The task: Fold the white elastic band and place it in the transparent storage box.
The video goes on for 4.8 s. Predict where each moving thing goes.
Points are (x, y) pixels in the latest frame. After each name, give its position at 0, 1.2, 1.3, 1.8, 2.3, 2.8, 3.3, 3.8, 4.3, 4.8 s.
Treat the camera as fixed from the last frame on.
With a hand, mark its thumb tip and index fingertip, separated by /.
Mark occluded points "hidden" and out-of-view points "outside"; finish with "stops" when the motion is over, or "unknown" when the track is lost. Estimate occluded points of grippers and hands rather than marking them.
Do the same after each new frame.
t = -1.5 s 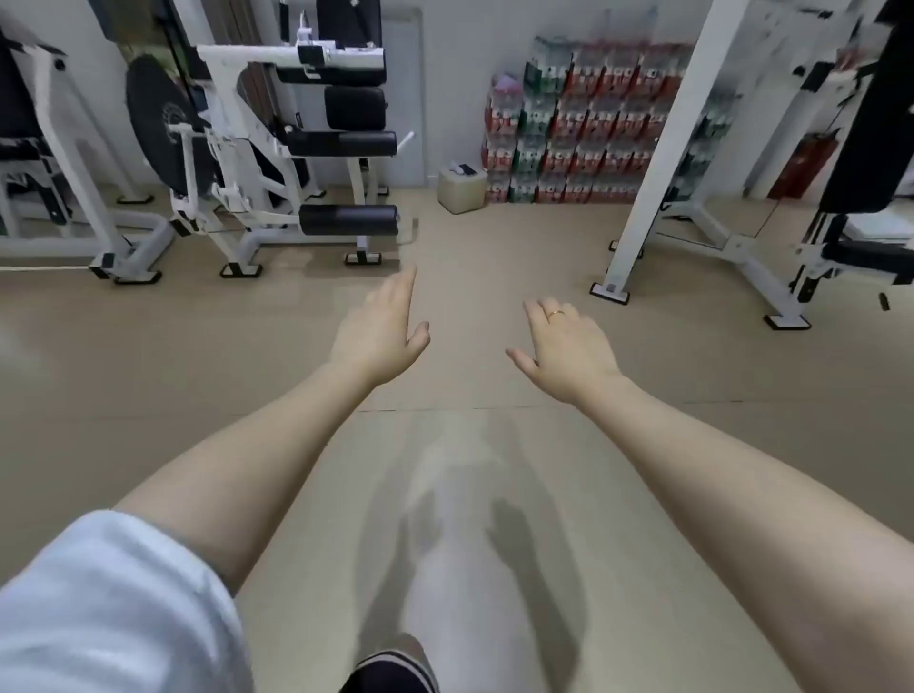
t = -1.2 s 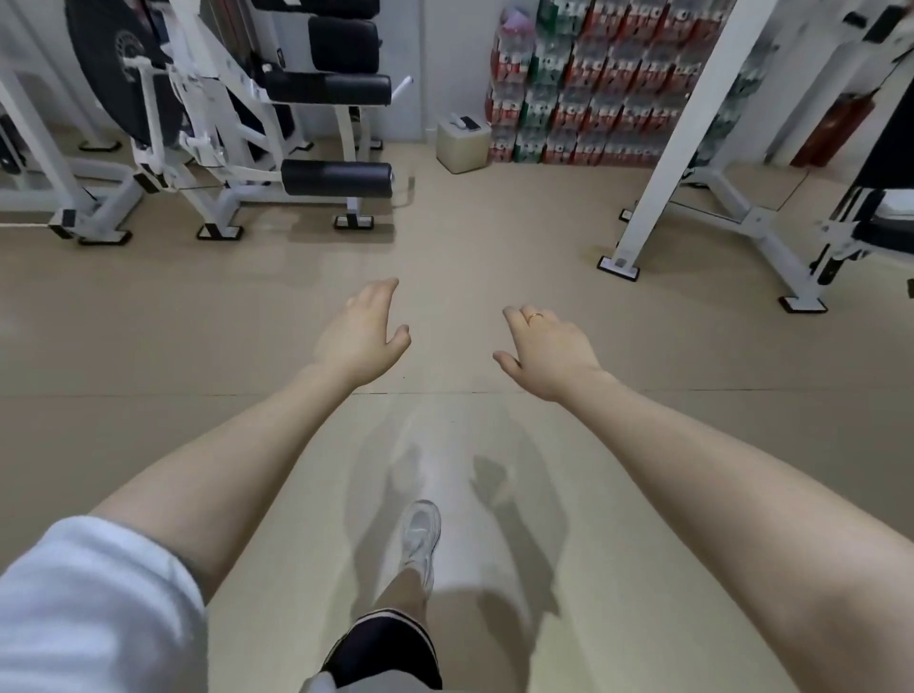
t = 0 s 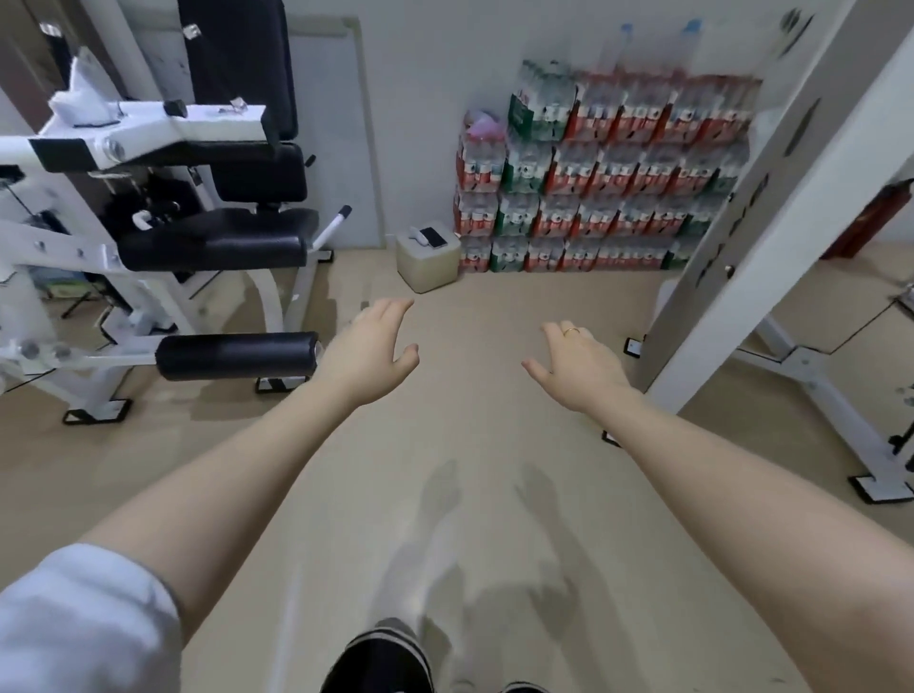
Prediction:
white elastic band: hidden hidden hidden (485, 118) (485, 118) (485, 118) (485, 118) (482, 95) stops
lavender elastic band: hidden (484, 118) (484, 118) (484, 118) (484, 118) (484, 118) (481, 118) (483, 91) (485, 86) (491, 83)
left hand: (414, 341)/(408, 294) (528, 132)/(525, 119) (515, 130)/(510, 120) (446, 116)/(439, 110) (437, 108)/(430, 105) (469, 101)/(463, 98) (482, 105)/(470, 115) (482, 92)/(479, 88) (476, 92)/(475, 92) (468, 110)/(466, 104)
right hand: (527, 354)/(546, 333) (574, 134)/(580, 131) (561, 131)/(566, 129) (486, 125)/(484, 124) (465, 105)/(464, 107) (486, 100)/(488, 96) (484, 124)/(483, 121) (485, 90)/(482, 89) (490, 79)/(489, 82) (505, 72)/(505, 71)

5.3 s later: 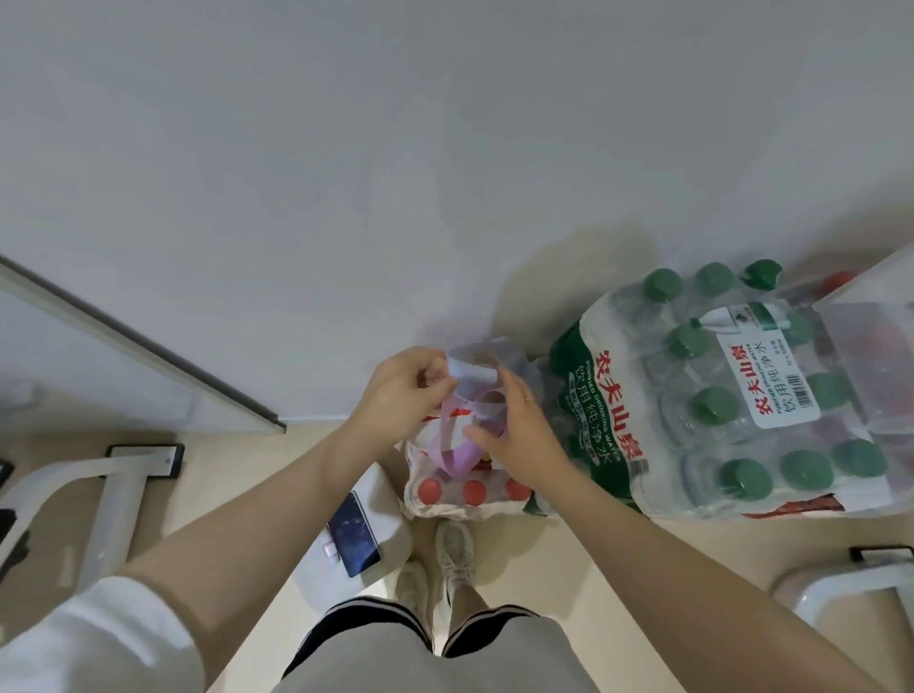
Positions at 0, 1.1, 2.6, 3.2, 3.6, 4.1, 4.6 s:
white elastic band: (451, 427) (463, 413) (500, 360) (536, 399) (541, 401) (603, 434) (684, 418)
lavender elastic band: (478, 379) (515, 355) (490, 411) (488, 437) (494, 446) (489, 440) (556, 494)
pink elastic band: (457, 454) (436, 454) (470, 422) stops
left hand: (450, 380)/(441, 390) (449, 429)/(449, 393) (516, 425)/(479, 370) (473, 381)/(478, 383) (456, 383)/(478, 373) (467, 408)/(476, 383) (667, 447)/(653, 382)
right hand: (464, 424)/(489, 360) (521, 341)/(513, 340) (499, 362)/(511, 365) (564, 407)/(539, 409) (610, 355)/(600, 387) (648, 350)/(633, 378) (727, 369)/(696, 370)

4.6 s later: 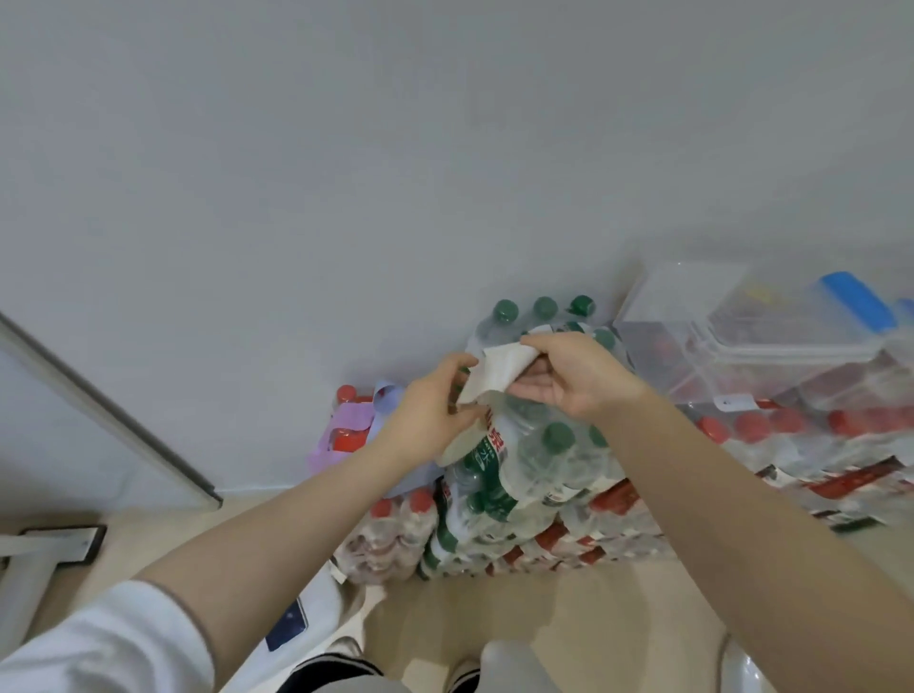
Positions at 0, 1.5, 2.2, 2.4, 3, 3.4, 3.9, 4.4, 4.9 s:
white elastic band: (490, 377) (525, 364) (585, 429) (611, 457) (581, 420) (547, 380) (533, 385) (527, 370) (527, 370)
lavender elastic band: (388, 404) (388, 404) (388, 404) (388, 404) (388, 404) (388, 404) (388, 404) (388, 404) (387, 423)
left hand: (487, 404)/(478, 361) (489, 308)/(500, 300) (549, 411)/(530, 401) (600, 414)/(603, 416) (553, 384)/(565, 388) (527, 338)/(526, 324) (522, 330)/(511, 322) (399, 378)/(402, 370) (343, 460)/(340, 418)
right hand: (516, 343)/(505, 350) (528, 404)/(522, 394) (590, 388)/(574, 387) (615, 396)/(602, 392) (575, 324)/(578, 312) (545, 287)/(532, 301) (529, 308)/(541, 293) (423, 330)/(411, 331) (371, 466)/(383, 439)

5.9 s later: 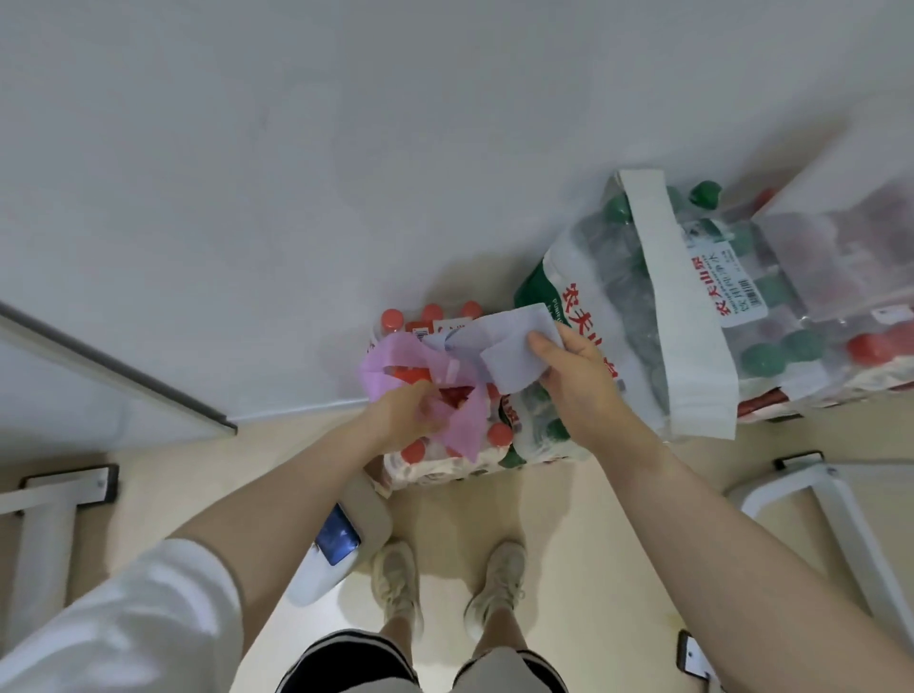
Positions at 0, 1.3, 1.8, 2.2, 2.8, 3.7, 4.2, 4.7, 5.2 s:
lavender elastic band: (503, 346) (521, 354) (548, 377) (524, 308) (529, 303) (524, 375) (507, 405) (543, 394) (548, 408)
pink elastic band: (426, 386) (439, 413) stops
left hand: (442, 417)/(432, 402) (549, 261)/(548, 287) (541, 266)/(563, 280) (527, 231)/(519, 212) (496, 229)/(508, 239) (461, 346)/(436, 349) (522, 296)/(521, 311) (507, 289)/(509, 319) (527, 302)/(534, 327)
right hand: (528, 335)/(511, 324) (564, 286)/(539, 286) (566, 253)/(546, 251) (557, 229)/(538, 233) (582, 325)/(539, 333) (543, 288)/(513, 269) (509, 339)/(512, 334) (549, 312)/(531, 307) (562, 297)/(562, 286)

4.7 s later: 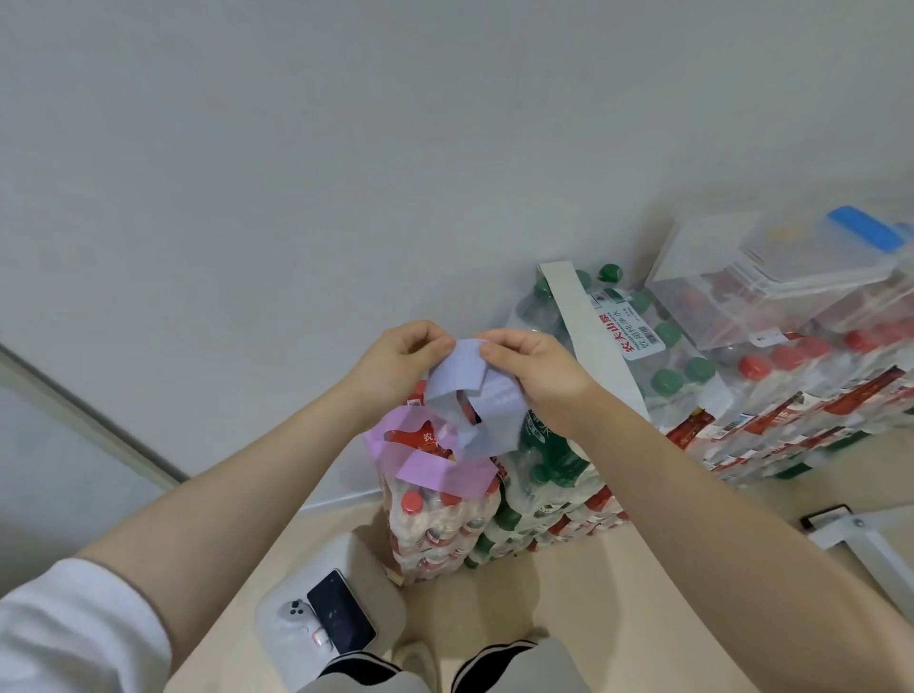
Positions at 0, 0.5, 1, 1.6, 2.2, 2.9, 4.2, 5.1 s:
white elastic band: (591, 340) (591, 340) (591, 340) (591, 340) (591, 340) (643, 347) (607, 338) (607, 338)
lavender elastic band: (474, 397) (475, 403) (559, 375) (737, 410) (643, 319) stops
pink elastic band: (428, 460) (428, 460) (428, 460) (428, 460) (428, 460) (428, 460) (428, 427) (712, 401)
left hand: (449, 338)/(451, 356) (459, 342)/(467, 358) (542, 269)/(563, 284) (672, 325)/(631, 310) (610, 270)/(593, 247) (576, 291)/(573, 280) (409, 448)/(429, 425) (732, 297)/(756, 309)
right hand: (478, 349)/(464, 346) (481, 337)/(477, 328) (548, 377)/(530, 356) (722, 387)/(695, 358) (646, 335)/(650, 293) (647, 350)/(631, 348) (450, 440)/(454, 453) (655, 418)/(649, 406)

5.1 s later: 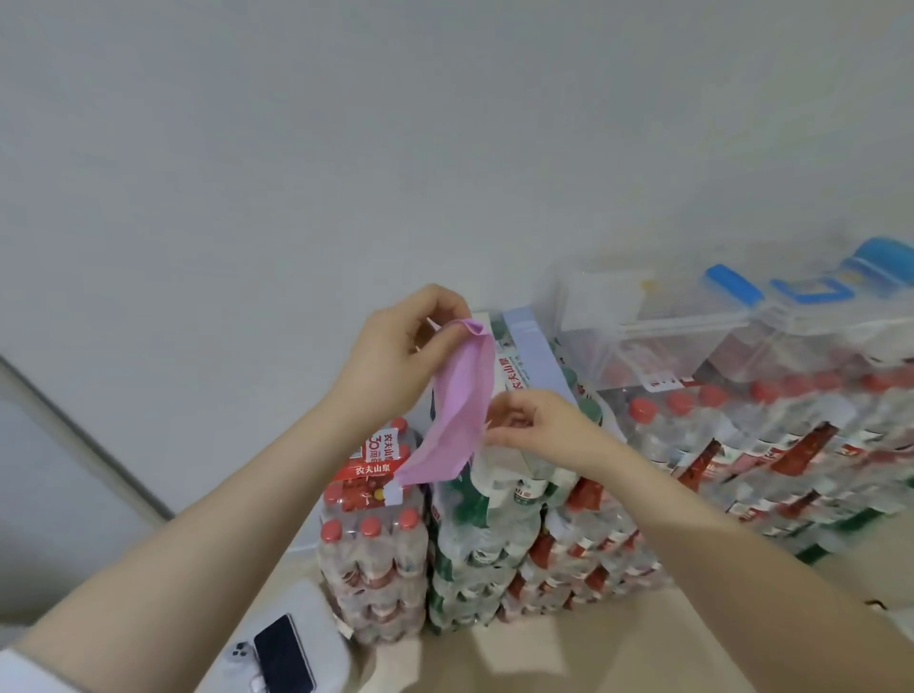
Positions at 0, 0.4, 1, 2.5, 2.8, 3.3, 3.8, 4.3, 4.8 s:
pink elastic band: (457, 403) (486, 480) (614, 491) (677, 442) (672, 443) (661, 481) (630, 484) (619, 487) (638, 450)
left hand: (474, 320)/(473, 327) (471, 352)/(476, 365) (567, 520)/(575, 498) (624, 371)/(645, 364) (602, 326)/(621, 329) (616, 424)/(636, 460) (592, 435)/(604, 435) (559, 436)/(562, 433) (570, 429)/(583, 411)
right hand: (482, 436)/(476, 424) (482, 476)/(453, 453) (638, 399)/(636, 391) (664, 390)/(673, 362) (628, 439)/(624, 428) (633, 410)/(630, 404) (650, 455)/(634, 445) (640, 508)/(629, 478) (665, 446)/(677, 452)

